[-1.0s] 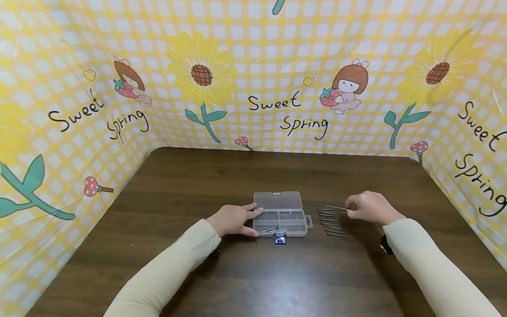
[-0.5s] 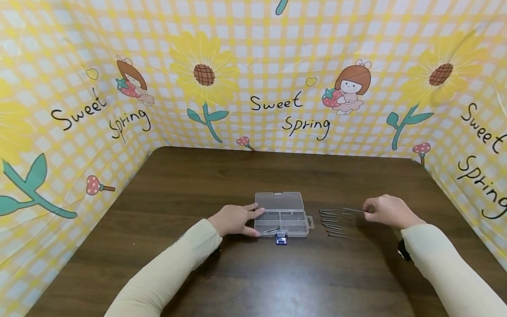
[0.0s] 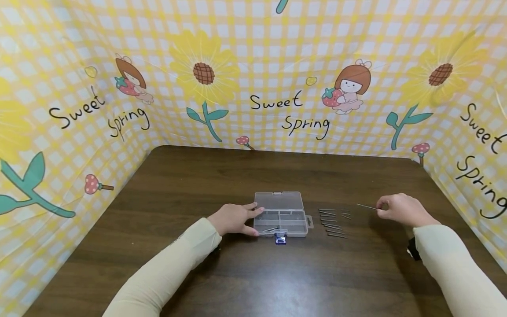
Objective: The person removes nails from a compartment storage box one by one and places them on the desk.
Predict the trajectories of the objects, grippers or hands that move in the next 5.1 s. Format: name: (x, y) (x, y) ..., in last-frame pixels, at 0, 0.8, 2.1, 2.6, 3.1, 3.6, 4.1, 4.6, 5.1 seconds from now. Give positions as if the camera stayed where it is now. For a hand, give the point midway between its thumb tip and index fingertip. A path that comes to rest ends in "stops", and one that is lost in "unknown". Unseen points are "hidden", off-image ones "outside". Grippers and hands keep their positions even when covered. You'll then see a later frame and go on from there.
right hand: (367, 211) (364, 214) (361, 216) (352, 211) (333, 207) (316, 209) (291, 210) (271, 220) (265, 225)

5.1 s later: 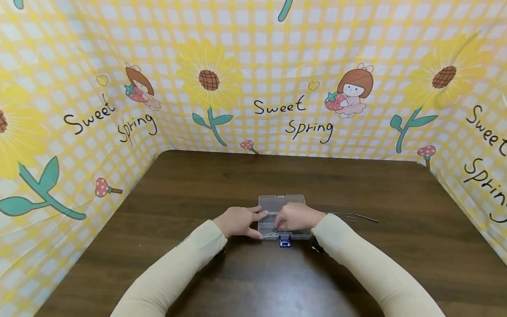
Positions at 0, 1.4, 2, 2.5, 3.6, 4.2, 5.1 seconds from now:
long silver nail: hidden hidden (270, 231) (270, 229) (300, 215) (326, 214) (361, 219)
right hand: (269, 228) (268, 231) (268, 229) (270, 227) (300, 217) (327, 215) (360, 222)

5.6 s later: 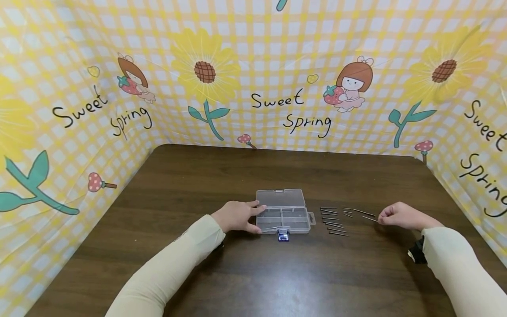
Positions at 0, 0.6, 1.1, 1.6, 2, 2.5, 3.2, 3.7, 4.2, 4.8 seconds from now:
right hand: (368, 222) (363, 222) (358, 219) (355, 214) (347, 208) (334, 205) (292, 209) (269, 215) (263, 224) (262, 228)

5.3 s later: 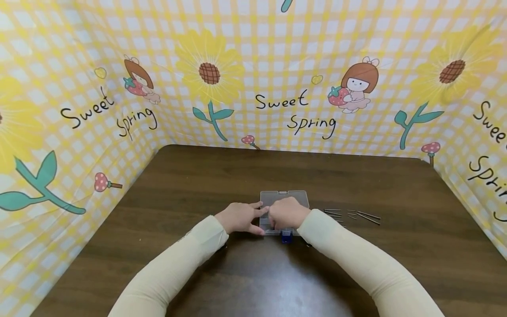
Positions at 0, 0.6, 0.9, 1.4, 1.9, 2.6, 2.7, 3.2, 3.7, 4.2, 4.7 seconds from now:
long silver nail: hidden hidden (271, 230) (270, 226) (270, 222) (295, 219) (304, 219) (322, 219) (335, 222) (356, 222) (365, 223)
right hand: (267, 227) (267, 227) (266, 226) (271, 223) (272, 220) (301, 217) (309, 217) (326, 215) (337, 218) (356, 222) (367, 222)

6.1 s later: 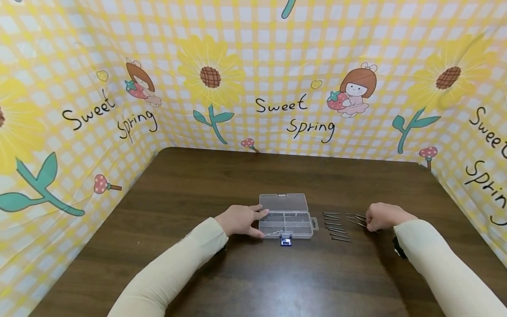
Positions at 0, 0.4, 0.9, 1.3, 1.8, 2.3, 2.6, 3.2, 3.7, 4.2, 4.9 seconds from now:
right hand: (364, 225) (365, 225) (359, 226) (343, 221) (320, 212) (297, 213) (284, 213) (269, 218) (266, 226) (266, 231) (267, 231)

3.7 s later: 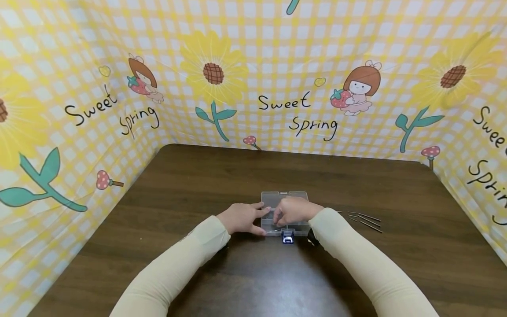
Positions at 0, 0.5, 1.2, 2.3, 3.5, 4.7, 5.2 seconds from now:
long silver nail: (275, 231) hidden hidden hidden (304, 212) (326, 218) (353, 223)
right hand: (268, 224) (268, 228) (269, 229) (270, 223) (308, 216) (330, 218) (354, 224)

